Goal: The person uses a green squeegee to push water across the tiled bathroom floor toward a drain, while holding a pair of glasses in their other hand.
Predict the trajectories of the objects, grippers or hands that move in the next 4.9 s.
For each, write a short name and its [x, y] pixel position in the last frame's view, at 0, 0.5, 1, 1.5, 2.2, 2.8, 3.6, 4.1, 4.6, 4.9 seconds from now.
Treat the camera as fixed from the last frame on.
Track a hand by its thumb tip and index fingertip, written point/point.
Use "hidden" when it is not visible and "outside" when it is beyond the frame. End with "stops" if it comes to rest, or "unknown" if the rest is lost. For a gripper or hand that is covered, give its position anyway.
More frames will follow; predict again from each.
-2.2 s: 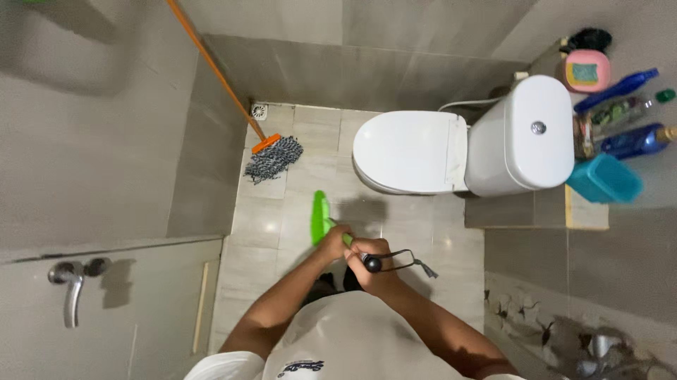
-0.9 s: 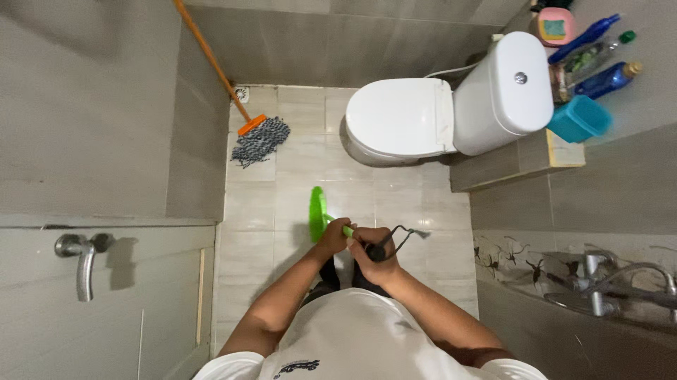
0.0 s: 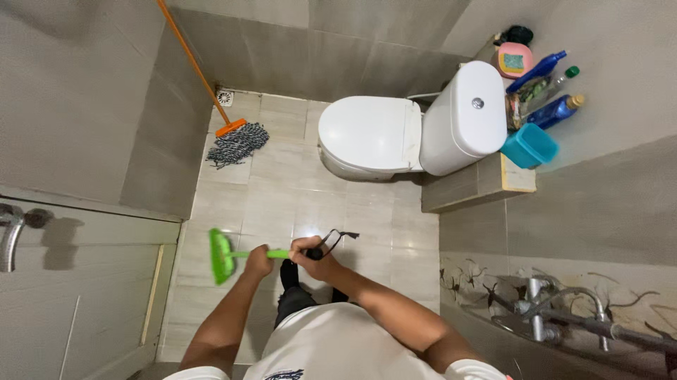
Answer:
green long-handled floor squeegee brush: [243, 254] [340, 238] [287, 283] [334, 272] [251, 371] [273, 337] [257, 317] [355, 291] [353, 282] [339, 276]
left hand: [276, 255]/[271, 252] [355, 250]/[349, 250] [316, 276]/[310, 273] [357, 282]/[351, 275] [295, 332]/[290, 333] [315, 314]/[310, 314] [289, 307]/[286, 301] [373, 289]/[369, 286] [364, 278]/[364, 275] [353, 269]/[351, 266]
right hand: [292, 256]/[300, 262] [368, 273]/[380, 283] [362, 273]/[368, 282] [369, 302]/[378, 311] [307, 344]/[327, 349] [300, 367]/[317, 377] [337, 327]/[345, 343] [408, 316]/[414, 330] [449, 299]/[458, 315] [430, 287]/[439, 301]

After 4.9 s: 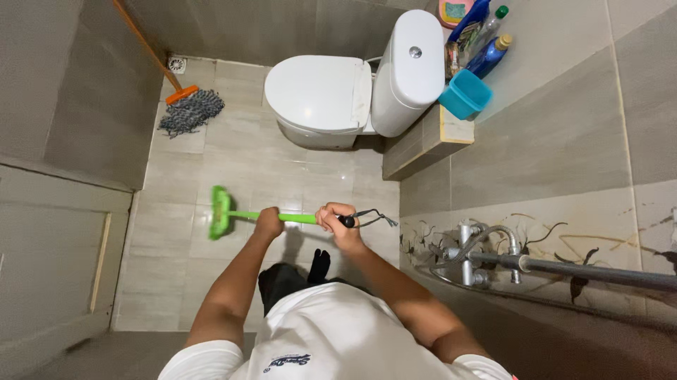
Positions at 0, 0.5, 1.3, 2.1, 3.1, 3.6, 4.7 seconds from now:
green long-handled floor squeegee brush: [251, 215] [328, 205] [261, 175] [212, 161] [239, 149] [234, 144] [275, 126]
left hand: [283, 218]/[281, 215] [349, 217]/[348, 214] [295, 190]/[293, 186] [257, 180]/[255, 179] [280, 177]/[278, 175] [269, 163]/[266, 159] [298, 148]/[293, 145]
right hand: [323, 212]/[332, 226] [367, 210]/[375, 221] [298, 170]/[310, 186] [263, 140]/[272, 157] [245, 139]/[261, 148] [285, 124]/[288, 139] [334, 122]/[334, 127]

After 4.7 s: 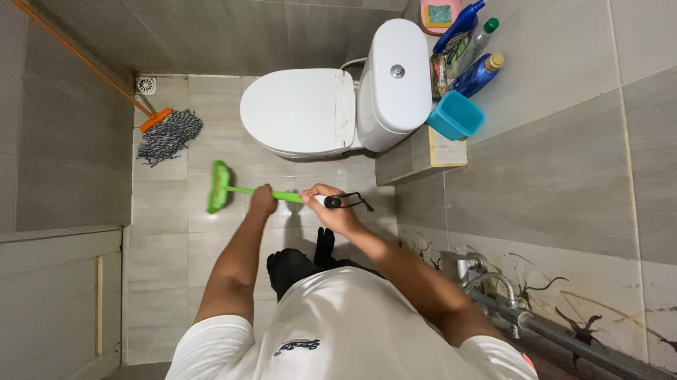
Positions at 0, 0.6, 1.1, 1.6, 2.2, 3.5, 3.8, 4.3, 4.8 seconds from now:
green long-handled floor squeegee brush: [246, 191] [344, 186] [311, 219] [234, 260] [338, 254] [384, 283] [376, 297] [262, 302] [299, 276]
left hand: [277, 196]/[273, 193] [370, 198]/[368, 192] [342, 227]/[342, 221] [272, 256]/[270, 252] [353, 256]/[352, 259] [394, 290]/[391, 285] [385, 301]/[386, 288] [291, 288]/[287, 283] [328, 285]/[326, 275]
right hand: [306, 199]/[308, 202] [372, 195]/[379, 198] [363, 242]/[369, 246] [288, 284]/[302, 288] [318, 323]/[332, 329] [387, 356]/[403, 364] outside [338, 327]/[348, 331] [289, 347]/[305, 349]

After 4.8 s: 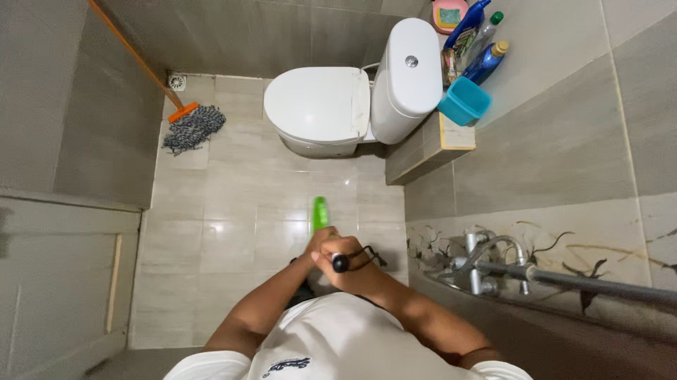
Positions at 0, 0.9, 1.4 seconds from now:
green long-handled floor squeegee brush: [320, 221] [198, 227] [272, 206]
left hand: [343, 245]/[341, 238] [241, 231]/[238, 229] [306, 223]/[303, 218]
right hand: [316, 256]/[329, 260] [254, 234]/[263, 243] [269, 221]/[288, 235]

